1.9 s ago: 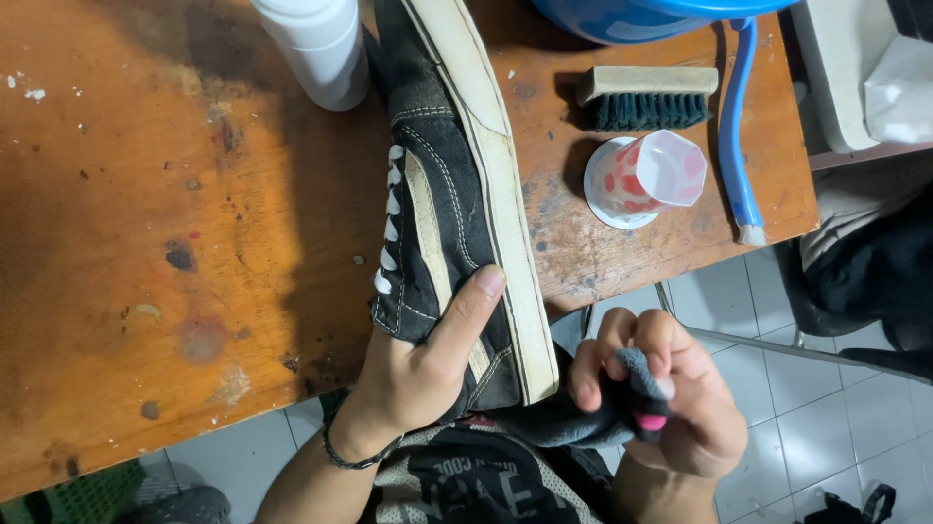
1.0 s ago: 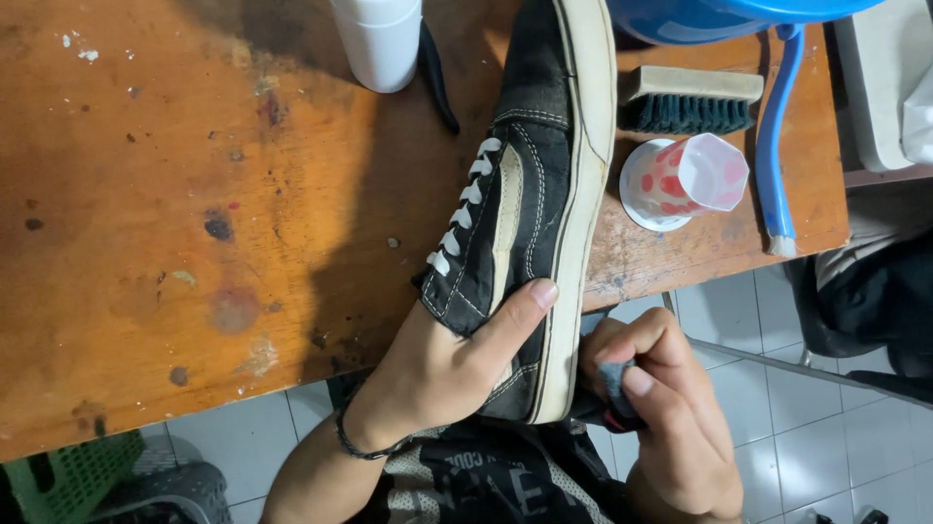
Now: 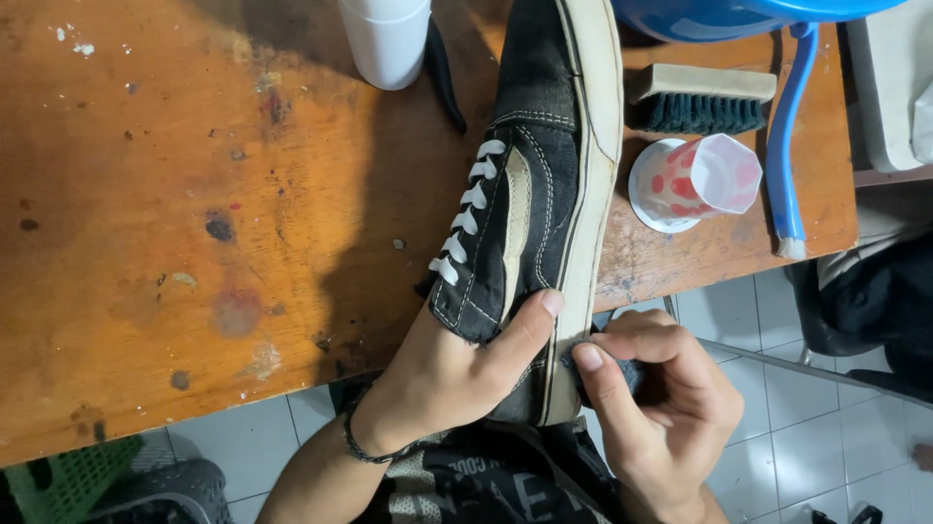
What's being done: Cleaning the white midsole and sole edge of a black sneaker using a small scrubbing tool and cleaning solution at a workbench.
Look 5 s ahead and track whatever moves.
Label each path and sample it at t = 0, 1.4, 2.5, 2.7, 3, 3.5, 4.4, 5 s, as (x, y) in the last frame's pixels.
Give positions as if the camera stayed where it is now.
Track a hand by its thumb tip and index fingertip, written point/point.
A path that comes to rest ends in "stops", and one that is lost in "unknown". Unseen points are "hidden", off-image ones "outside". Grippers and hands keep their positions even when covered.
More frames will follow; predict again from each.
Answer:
black sneaker with white sole: (534, 213) (522, 185) (546, 180) (547, 171) (552, 171) (563, 165) stops
grey and black cloth with pink patch: (609, 376) (628, 398) (631, 390) (626, 395) (631, 402) (636, 382) (637, 399) (639, 389)
left hand: (554, 301)/(529, 199) (576, 381)/(515, 339) (563, 351)/(549, 341) (559, 344)/(555, 336) (560, 341)/(556, 339) (573, 341)/(548, 334) (577, 333)/(559, 261) (585, 349)/(512, 360)
right hand: (582, 353)/(598, 356) (605, 383)/(623, 378) (617, 357)/(622, 364) (607, 363)/(612, 367) (612, 371)/(619, 376) (613, 343)/(616, 353) (606, 360)/(614, 369) (615, 362)/(629, 363)

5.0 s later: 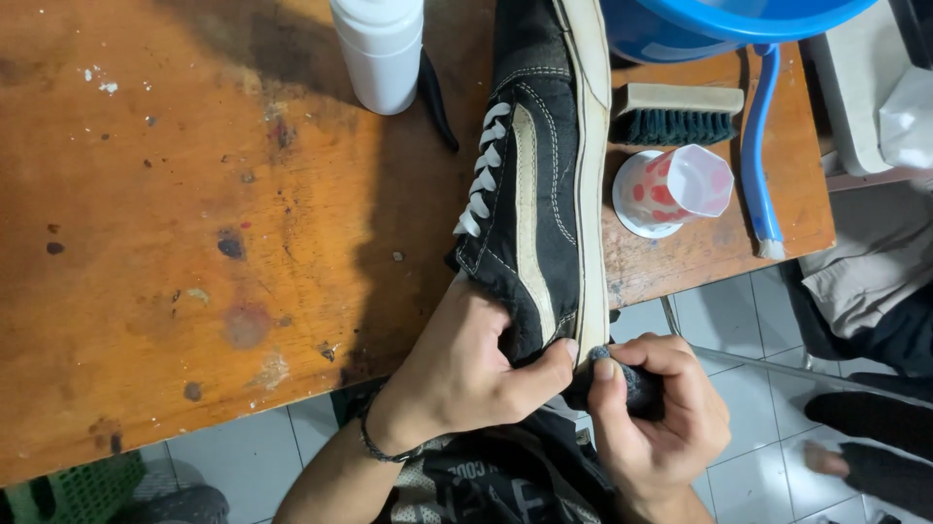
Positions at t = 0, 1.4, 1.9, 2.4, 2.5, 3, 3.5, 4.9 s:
grey and black cloth with pink patch: (630, 384) (624, 383) (623, 358) (617, 391) (621, 370) (617, 383) (624, 356) (633, 414)
right hand: (606, 360)/(620, 360) (591, 351)/(601, 362) (590, 322)/(601, 335) (585, 363)/(597, 366) (585, 338)/(597, 348) (588, 347)/(597, 360) (589, 321)/(599, 335) (597, 392)/(607, 402)

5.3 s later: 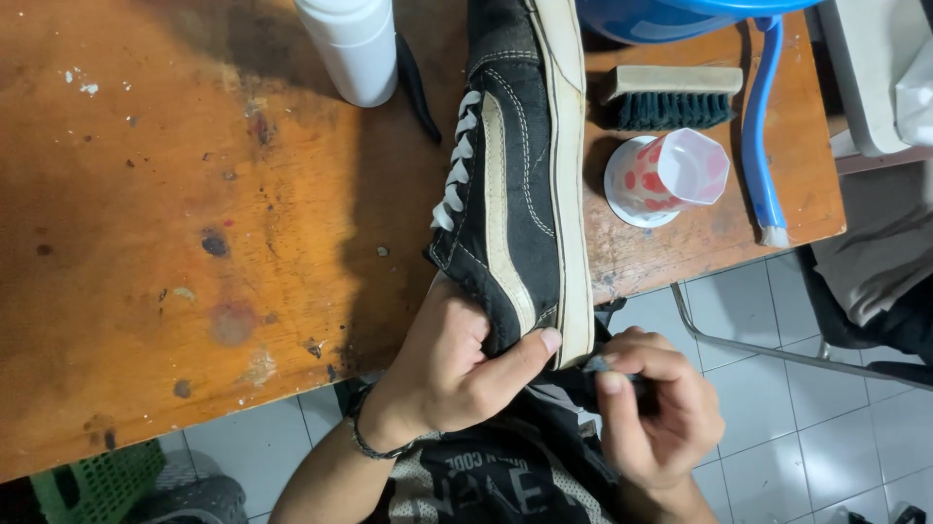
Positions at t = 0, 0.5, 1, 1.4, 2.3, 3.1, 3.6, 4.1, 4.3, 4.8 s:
black sneaker with white sole: (518, 164) (523, 162) (517, 164) (516, 165) (508, 164) (516, 165) (516, 167) (497, 170) (489, 171) (499, 177)
grey and black cloth with pink patch: (627, 384) (611, 388) (612, 378) (603, 390) (617, 377) (617, 371) (632, 366) (614, 360) stops
left hand: (561, 336)/(491, 360) (562, 332)/(495, 365) (560, 333)/(484, 362) (558, 334)/(487, 363) (557, 338)/(510, 358) (563, 338)/(493, 366) (543, 315)/(510, 351) (495, 317)/(476, 341) (483, 312)/(485, 315) (503, 333)/(457, 348)
right hand: (608, 373)/(613, 368) (590, 365)/(603, 362) (588, 355)/(600, 347) (576, 369)/(587, 365) (609, 372)/(610, 361) (597, 368)/(606, 355) (610, 367)/(630, 358) (599, 365)/(617, 357) stops

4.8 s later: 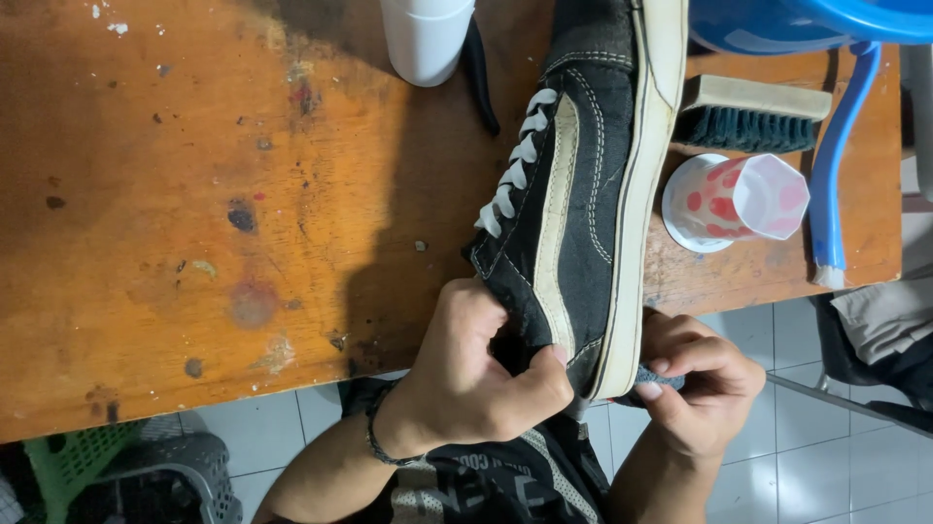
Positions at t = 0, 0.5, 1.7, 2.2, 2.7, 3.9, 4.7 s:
left hand: (563, 353)/(513, 364) (566, 349)/(529, 357) (561, 355)/(521, 364) (559, 350)/(518, 364) (558, 301)/(517, 345) (614, 403)/(582, 371) (613, 400)/(611, 353)
right hand: (641, 383)/(661, 375) (641, 381)/(662, 373) (641, 379)/(659, 370) (640, 379)/(660, 371) (639, 379)/(659, 372) (630, 388)/(657, 387) (652, 413)/(652, 369)

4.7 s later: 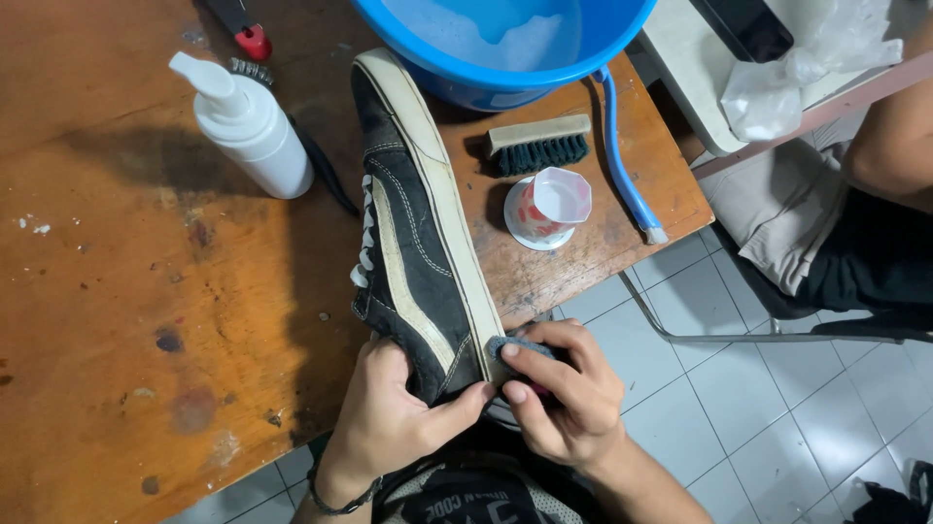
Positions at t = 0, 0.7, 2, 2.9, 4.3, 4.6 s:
black sneaker with white sole: (420, 240) (419, 240) (423, 240) (424, 222) stops
grey and black cloth with pink patch: (522, 361) (521, 367) (517, 382) (530, 376) (531, 351) (536, 360)
left hand: (491, 384)/(483, 349) (488, 387)/(480, 361) (486, 388)/(455, 360) (475, 378)/(428, 358) (477, 367)/(429, 364) (482, 370)/(460, 360)
right hand: (518, 383)/(511, 350) (516, 377)/(515, 349) (509, 388)/(513, 375) (520, 382)/(528, 374) (519, 339)/(523, 334) (524, 347)/(523, 338)

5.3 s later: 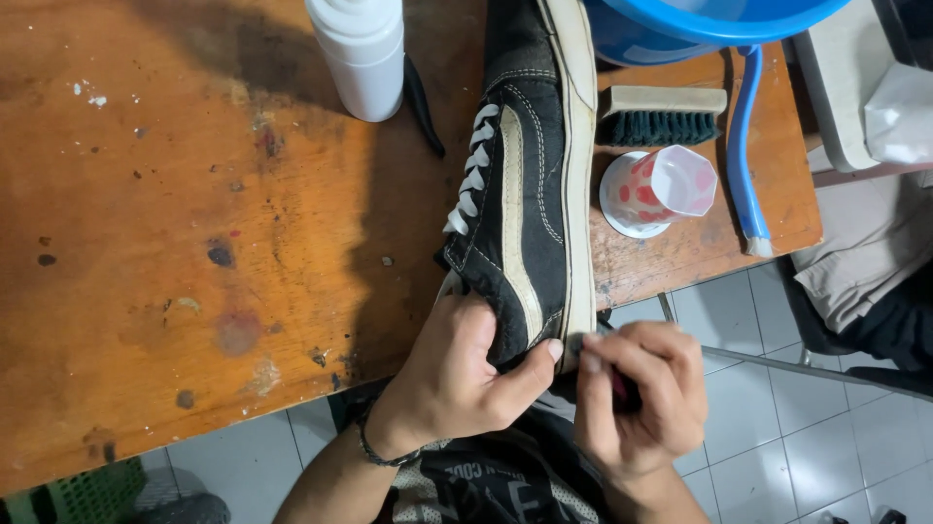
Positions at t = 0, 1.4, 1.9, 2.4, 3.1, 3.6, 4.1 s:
grey and black cloth with pink patch: (612, 377) (611, 384) (623, 364) (605, 393) (611, 345) stops
left hand: (549, 348)/(490, 343) (550, 348)/(494, 344) (549, 349)/(498, 336) (551, 347)/(478, 353) (549, 350)/(499, 335) (551, 349)/(519, 322) (551, 348)/(490, 346)
right hand: (594, 348)/(595, 340) (590, 363)/(600, 353) (598, 338)/(601, 331) (583, 375)/(590, 372) (606, 345)/(609, 326) (595, 338)/(617, 317) (613, 350)/(613, 334)

